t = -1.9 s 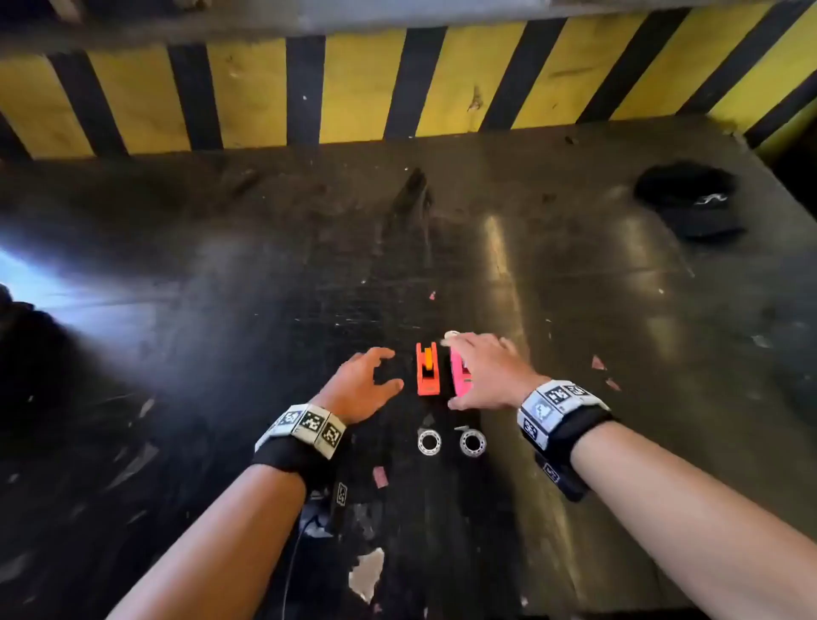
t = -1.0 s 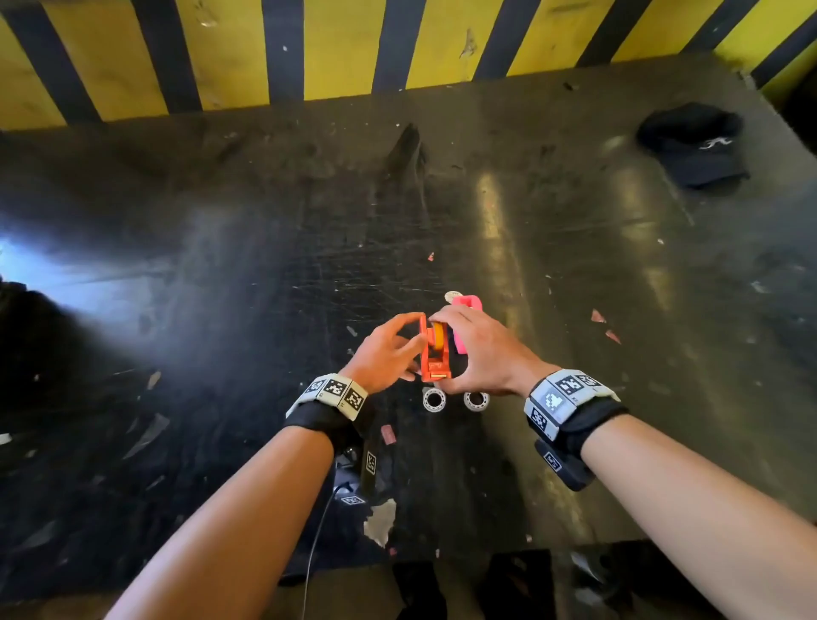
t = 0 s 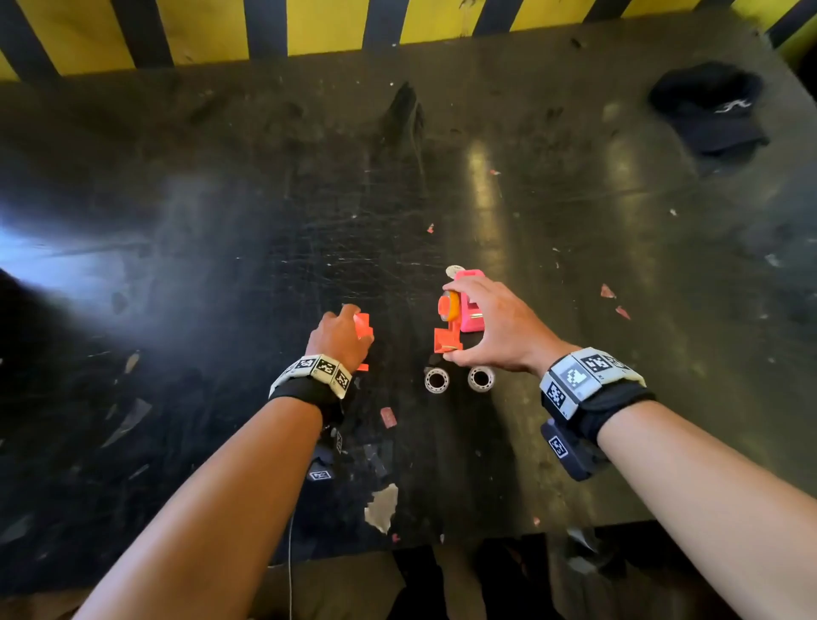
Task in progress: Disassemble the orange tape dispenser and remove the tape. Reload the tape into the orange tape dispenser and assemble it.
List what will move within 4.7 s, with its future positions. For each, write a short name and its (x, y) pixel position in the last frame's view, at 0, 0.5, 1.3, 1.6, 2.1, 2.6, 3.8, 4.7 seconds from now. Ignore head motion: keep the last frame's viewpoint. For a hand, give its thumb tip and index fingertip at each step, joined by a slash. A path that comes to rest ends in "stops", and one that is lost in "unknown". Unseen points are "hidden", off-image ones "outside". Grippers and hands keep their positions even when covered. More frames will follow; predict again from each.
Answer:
orange tape dispenser body: (449, 326) (446, 337) (469, 330) (462, 338) (477, 344) (479, 340) (446, 316) (457, 330)
orange dispenser side cover: (364, 336) (365, 334) (368, 331) (368, 331) (368, 331) (368, 331) hidden (397, 330)
yellow tape roll: (452, 306) (448, 315) (401, 366) (398, 388) stops
clear tape roll: (437, 380) (437, 380) (437, 380) (437, 380) (438, 379) (432, 349) (442, 295) (452, 310)
left hand: (372, 333)/(358, 313) (426, 314)/(410, 307) (410, 381)/(400, 355) (412, 401)/(396, 371) (452, 373)/(414, 359) (436, 357)/(425, 334) (432, 304)/(424, 265) (403, 335)/(395, 320)
right hand: (448, 357)/(449, 288) (442, 364)/(443, 297) (465, 368)/(461, 292) (461, 372)/(460, 301) (469, 375)/(476, 303) (478, 373)/(475, 294) (437, 348)/(439, 270) (452, 361)/(453, 286)

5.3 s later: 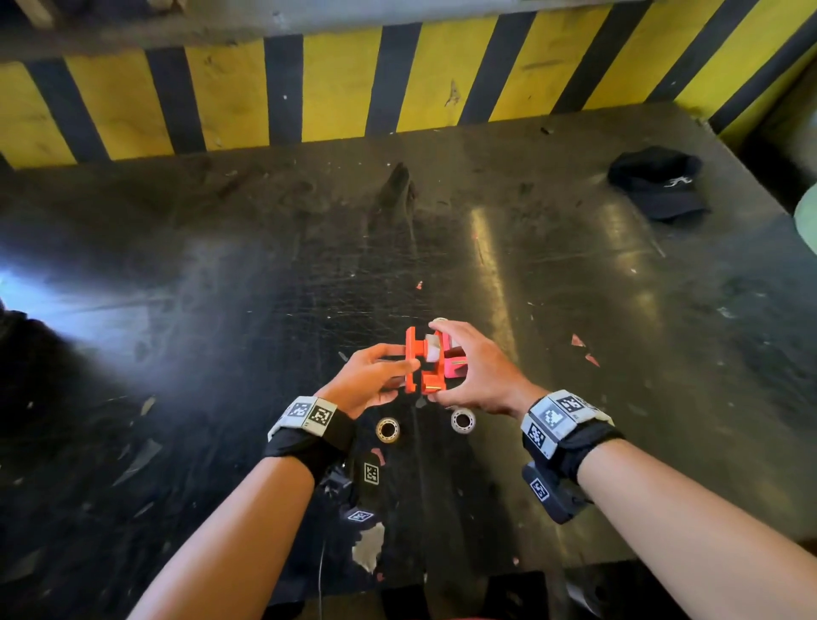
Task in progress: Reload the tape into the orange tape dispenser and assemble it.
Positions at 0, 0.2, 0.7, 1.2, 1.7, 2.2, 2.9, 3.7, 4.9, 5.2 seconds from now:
orange tape dispenser body: (437, 366) (437, 365) (429, 353) (427, 355) (426, 364) (425, 366) (431, 354) (433, 364) (429, 349) (439, 349)
orange dispenser side cover: (411, 359) (412, 357) (415, 347) (412, 349) (414, 360) (412, 367) (421, 345) (422, 356) (416, 342) (429, 346)
clear tape roll: (433, 348) (434, 347) (426, 336) (423, 336) (425, 345) (426, 347) (433, 334) (433, 350) (428, 331) (438, 333)
left hand: (417, 361)/(415, 351) (417, 361)/(416, 352) (419, 350)/(422, 344) (413, 348)/(422, 343) (416, 356)/(410, 339) (427, 333)/(431, 327) (427, 356)/(429, 348) (427, 391)/(430, 381) (436, 341)/(413, 332) (414, 337)/(401, 338)
right hand: (431, 398)/(432, 326) (430, 399)/(433, 325) (422, 386)/(430, 307) (429, 389)/(425, 307) (428, 404)/(428, 327) (424, 404)/(428, 328) (427, 392)/(434, 310) (428, 403)/(426, 332) (421, 385)/(420, 318) (439, 379)/(435, 323)

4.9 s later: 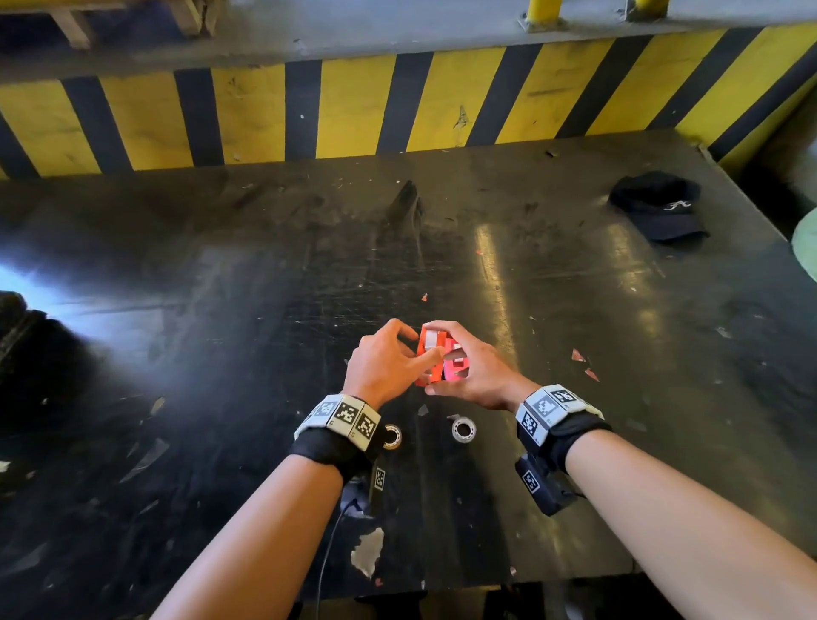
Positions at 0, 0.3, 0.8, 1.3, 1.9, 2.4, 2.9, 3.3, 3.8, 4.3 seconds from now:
orange tape dispenser body: (433, 357) (442, 358) (413, 361) (427, 349) (440, 346) (446, 341) (441, 341) (433, 346) (434, 356) (435, 362)
orange dispenser side cover: (421, 349) (432, 355) (404, 358) (416, 343) (430, 341) (436, 334) (432, 338) (424, 343) (425, 353) (425, 358)
clear tape roll: (433, 340) (442, 342) (410, 351) (422, 340) (438, 335) (442, 330) (441, 329) (433, 335) (433, 342) (432, 349)
left hand: (440, 349)/(418, 340) (418, 345)/(407, 346) (419, 362)/(403, 360) (429, 349)/(417, 360) (432, 340)/(416, 338) (447, 339)/(428, 356) (433, 349)/(427, 364) (431, 357)/(422, 370) (432, 374)/(413, 361) (431, 391)/(423, 331)
right hand: (424, 392)/(425, 327) (441, 387)/(439, 333) (410, 388)/(408, 344) (421, 380)/(423, 334) (431, 370)/(438, 327) (442, 369)/(447, 321) (437, 373)/(442, 321) (432, 380)/(434, 325) (437, 388)/(433, 332) (437, 399)/(433, 340)

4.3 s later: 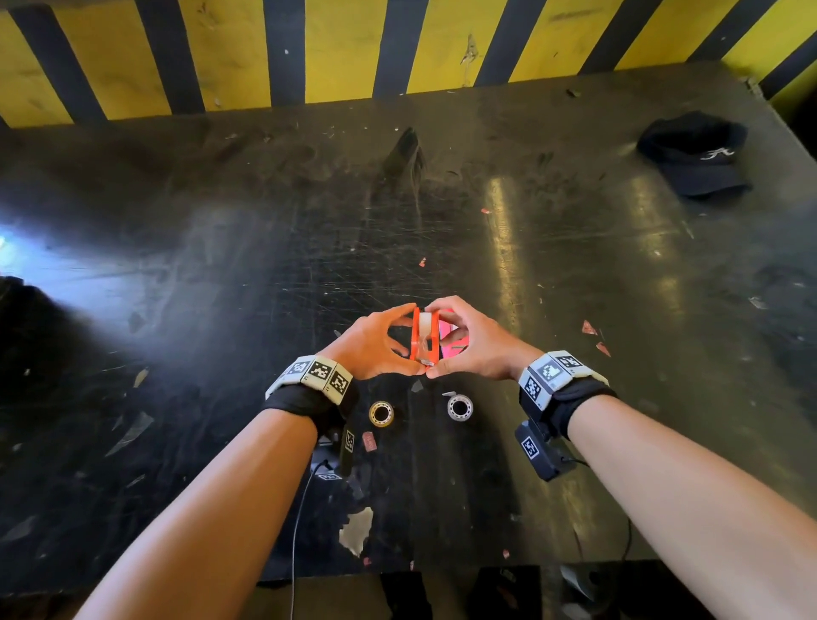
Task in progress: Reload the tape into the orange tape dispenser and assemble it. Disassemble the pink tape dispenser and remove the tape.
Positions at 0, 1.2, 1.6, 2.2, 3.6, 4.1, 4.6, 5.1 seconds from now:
orange tape dispenser body: (428, 339) (412, 329) stops
orange dispenser side cover: (416, 335) (401, 324) stops
clear tape roll: (425, 325) (409, 318) stops
pink tape dispenser: (453, 336) (461, 315) (472, 329) (463, 367) (459, 328) stops
thin white tape roll: hidden (462, 305) (470, 315) (461, 344) (439, 363) (435, 378) (433, 399) (439, 424)
small clear plastic spindle: hidden hidden hidden hidden (447, 364) (485, 368) (488, 391) (482, 386)
left hand: (422, 372)/(416, 304) (431, 336)/(417, 280) (473, 337)/(477, 298) (458, 357)/(466, 331) (440, 380)/(444, 358) (436, 398)/(434, 370) (437, 416)/(434, 391) (450, 436)/(436, 397)
right hand: (429, 380)/(427, 314) (462, 353)/(468, 285) (474, 373)/(479, 288) (467, 409)/(469, 323) (447, 368)/(448, 363) (483, 375)/(489, 364) (486, 396)/(486, 389) (482, 389)/(480, 380)

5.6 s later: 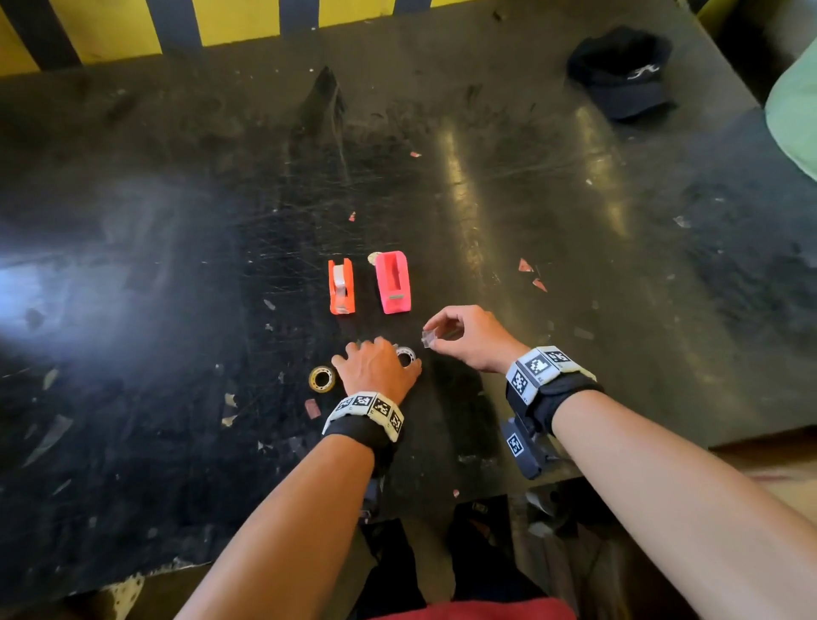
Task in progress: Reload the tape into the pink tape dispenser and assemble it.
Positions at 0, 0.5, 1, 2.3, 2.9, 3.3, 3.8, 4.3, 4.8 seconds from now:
clear tape roll: (405, 358) (412, 317) (373, 312) (358, 278) (370, 253) (370, 263) (375, 263) (381, 256) (377, 264)
pink tape dispenser: (393, 281) (393, 281) (393, 281) (393, 282) (379, 275) (374, 279) (379, 279) (383, 272) (377, 281)
small clear plastic spindle: (429, 339) (432, 316) (385, 309) (360, 280) (374, 256) hidden hidden hidden hidden
left hand: (418, 359)/(383, 350) (413, 341)/(405, 304) (375, 337)/(369, 302) (361, 301)/(358, 268) (377, 285)/(371, 244) (378, 290)/(370, 247) (377, 247)/(375, 242) (375, 255)/(377, 252) (375, 273)/(378, 269)
right hand: (427, 342)/(426, 332) (437, 322)/(434, 306) (388, 319)/(387, 300) (395, 320)/(392, 251) (380, 318)/(377, 234) (375, 323)/(373, 235) (382, 318)/(383, 231) (383, 313)/(385, 240) (378, 322)/(383, 254)

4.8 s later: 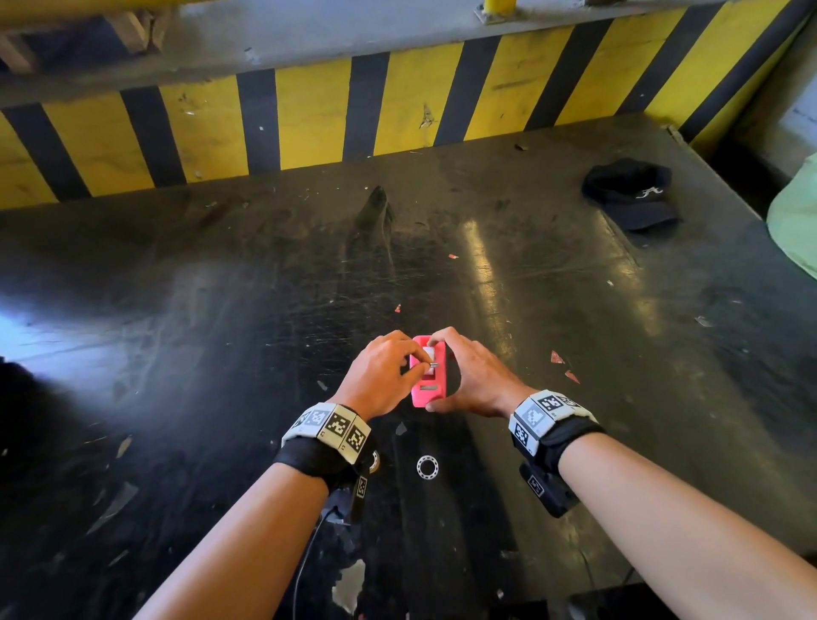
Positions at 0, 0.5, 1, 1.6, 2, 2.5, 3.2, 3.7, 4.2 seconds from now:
yellow tape roll: (371, 460) (371, 460) (371, 460) (371, 460) (371, 460) (371, 460) (364, 455) (318, 382) (320, 380)
thin white tape roll: (428, 467) (428, 467) (428, 467) (428, 467) (428, 467) (428, 467) (425, 462) (354, 376) (347, 377)
left hand: (427, 365)/(428, 361) (421, 374)/(424, 373) (423, 391)/(423, 389) (431, 399)/(410, 378) (383, 417)/(374, 394) (385, 441)/(378, 415) (371, 469)/(369, 440) (323, 393)/(322, 373) (328, 388)/(318, 363)
right hand: (427, 409)/(432, 348) (427, 407)/(426, 347) (419, 406)/(422, 346) (427, 411)/(431, 352) (435, 397)/(430, 346) (435, 400)/(433, 336) (424, 479)/(416, 455) (350, 382)/(351, 366) (338, 391)/(340, 361)

